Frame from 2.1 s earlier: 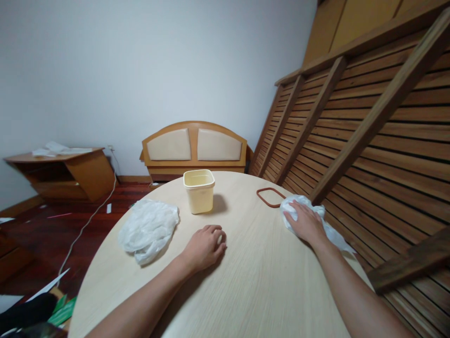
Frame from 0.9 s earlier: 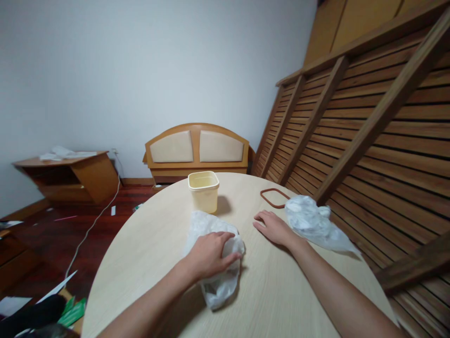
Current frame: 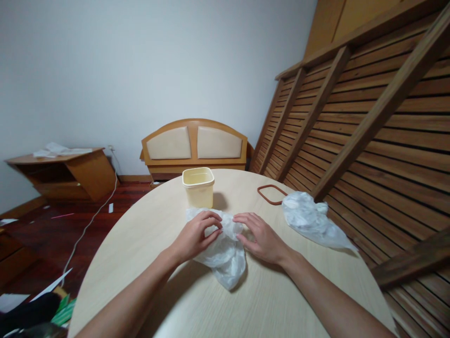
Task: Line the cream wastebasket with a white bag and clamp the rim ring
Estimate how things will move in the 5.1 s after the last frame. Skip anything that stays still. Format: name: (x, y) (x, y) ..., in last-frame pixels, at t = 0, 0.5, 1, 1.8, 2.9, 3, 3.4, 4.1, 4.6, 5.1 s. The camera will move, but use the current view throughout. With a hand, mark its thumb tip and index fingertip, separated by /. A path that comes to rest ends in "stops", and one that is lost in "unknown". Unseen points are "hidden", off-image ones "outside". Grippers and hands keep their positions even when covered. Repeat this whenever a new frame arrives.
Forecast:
white plastic bag: (221, 247) (220, 245) (221, 234) (223, 218) (218, 214) (218, 213) (225, 207) (234, 204) (238, 223) (239, 225)
left hand: (221, 229)/(223, 232) (211, 217)/(211, 218) (213, 217)/(213, 217) (211, 209)/(212, 213) (191, 199)/(191, 200) (192, 198)/(191, 200) (203, 202)/(195, 197) (198, 206)/(196, 202) (218, 223)/(217, 214) (230, 238)/(232, 231)
right hand: (238, 236)/(231, 223) (235, 270)/(232, 249) (234, 244)/(236, 247) (244, 225)/(244, 215) (238, 247)/(245, 232) (239, 242)/(244, 233) (258, 211)/(259, 211) (271, 201)/(270, 202) (269, 204)/(268, 201) (262, 212)/(258, 211)

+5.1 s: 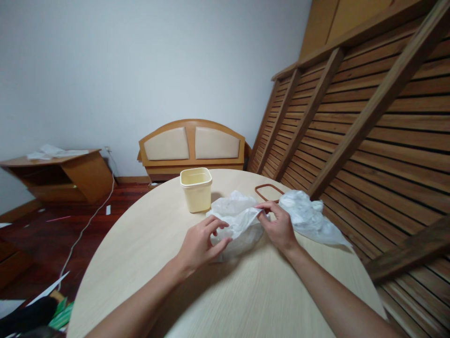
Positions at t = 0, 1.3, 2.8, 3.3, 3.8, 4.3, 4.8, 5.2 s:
white plastic bag: (236, 223) (231, 216) (241, 234) (239, 218) (234, 209) (240, 226) (242, 244) (239, 260)
left hand: (227, 237)/(229, 230) (189, 199)/(186, 201) (227, 248)/(214, 212) (197, 227)/(201, 206) (182, 209)/(190, 197) (226, 237)/(224, 212) (230, 237)/(235, 227) (222, 234)/(227, 220)
right hand: (258, 210)/(255, 210) (268, 204)/(265, 200) (260, 207)/(260, 197) (277, 194)/(276, 195) (294, 188)/(293, 189) (277, 194)/(278, 188) (255, 209)/(254, 204) (251, 225)/(245, 216)

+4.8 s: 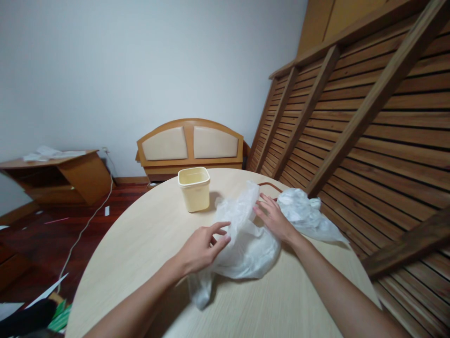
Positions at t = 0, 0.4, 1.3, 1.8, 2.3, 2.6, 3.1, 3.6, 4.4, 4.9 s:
white plastic bag: (240, 242) (237, 258) (247, 264) (243, 264) (240, 270) (233, 264) (229, 258) (231, 248) (217, 252) (221, 238)
left hand: (228, 235)/(233, 225) (220, 233)/(226, 219) (209, 243)/(223, 221) (207, 233)/(212, 224) (201, 222)/(204, 219) (193, 207)/(195, 208) (185, 202)/(186, 202) (185, 198)/(186, 199) (169, 196)/(167, 195) (165, 198)/(161, 196)
right hand: (253, 208)/(252, 203) (249, 224)/(244, 215) (260, 216)/(257, 221) (245, 224)/(243, 216) (240, 238)/(240, 239) (242, 240)/(243, 235) (248, 236)/(248, 238) (263, 205)/(257, 205) (260, 226)/(260, 214) (273, 198)/(277, 189)

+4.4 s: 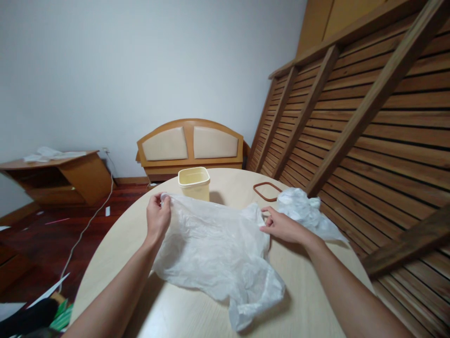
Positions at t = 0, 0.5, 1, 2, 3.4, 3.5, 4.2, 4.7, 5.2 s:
white plastic bag: (217, 251) (221, 237) (218, 225) (212, 219) (212, 218) (212, 218) (201, 219) stops
left hand: (168, 196)/(167, 195) (165, 198)/(161, 195) (238, 275)/(240, 255) (210, 219)/(209, 223) (206, 219)/(206, 221) (205, 220)/(206, 216) (224, 239)/(226, 242) (223, 237)/(228, 243) (225, 242)/(228, 246)
right hand: (260, 226)/(259, 213) (272, 198)/(276, 188) (261, 209)/(259, 199) (260, 215)/(258, 224) (253, 222)/(242, 221) (252, 222)/(243, 223) (241, 242)/(240, 236) (241, 234)/(242, 236) (249, 222)/(246, 223)

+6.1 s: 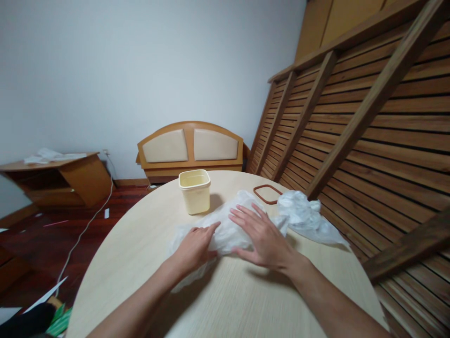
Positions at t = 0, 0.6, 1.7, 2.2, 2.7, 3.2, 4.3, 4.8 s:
white plastic bag: (224, 235) (225, 242) (227, 237) (231, 229) (246, 199) (245, 221) (249, 231) (250, 225)
cream wastebasket: (195, 192) (195, 192) (197, 192) (202, 191) (209, 192) (212, 198) (231, 209) (230, 210)
left hand: (213, 252)/(220, 226) (215, 263)/(221, 227) (185, 198)/(185, 186) (192, 207)/(191, 206) (202, 216)/(204, 214) (210, 222)/(212, 220) (220, 235)/(225, 232) (218, 231)/(221, 229)
right hand: (236, 248)/(229, 217) (236, 262)/(229, 223) (252, 240)/(234, 226) (263, 225)/(260, 226) (277, 207)/(274, 205) (265, 228)/(254, 229) (259, 230)/(241, 216) (252, 230)/(241, 210)

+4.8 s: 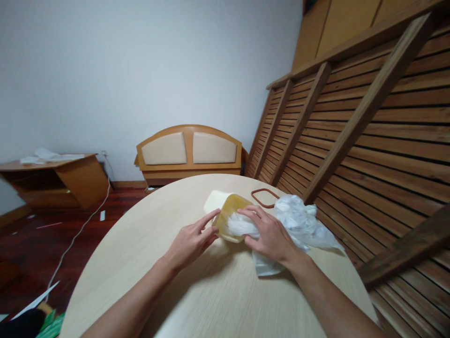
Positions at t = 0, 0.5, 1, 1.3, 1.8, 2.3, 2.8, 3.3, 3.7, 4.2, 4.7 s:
white plastic bag: (246, 228) (257, 262) (262, 255) (262, 253) (260, 251) (260, 249) (258, 249) (255, 255) (241, 266) (232, 261) (230, 252)
cream wastebasket: (226, 213) (230, 214) (229, 216) (232, 216) (235, 214) (239, 212) (238, 209) (233, 210) (224, 211) (220, 210) (220, 210)
left hand: (215, 234)/(218, 232) (217, 238)/(223, 236) (214, 236)/(221, 229) (212, 235)/(222, 228) (224, 245)/(231, 241) (243, 270)/(254, 255) (237, 254)/(241, 238) (223, 244)/(230, 242) (209, 226)/(208, 213) (207, 224)/(209, 220) (209, 224)/(211, 220)
right hand: (248, 234)/(238, 213) (236, 238)/(231, 223) (245, 228)/(246, 202) (247, 226)/(246, 207) (254, 220)/(252, 208) (253, 219)/(253, 207) (254, 213)/(252, 213) (250, 214)/(249, 217) (242, 223)/(240, 223) (235, 249)/(250, 251) (240, 242)/(237, 244)

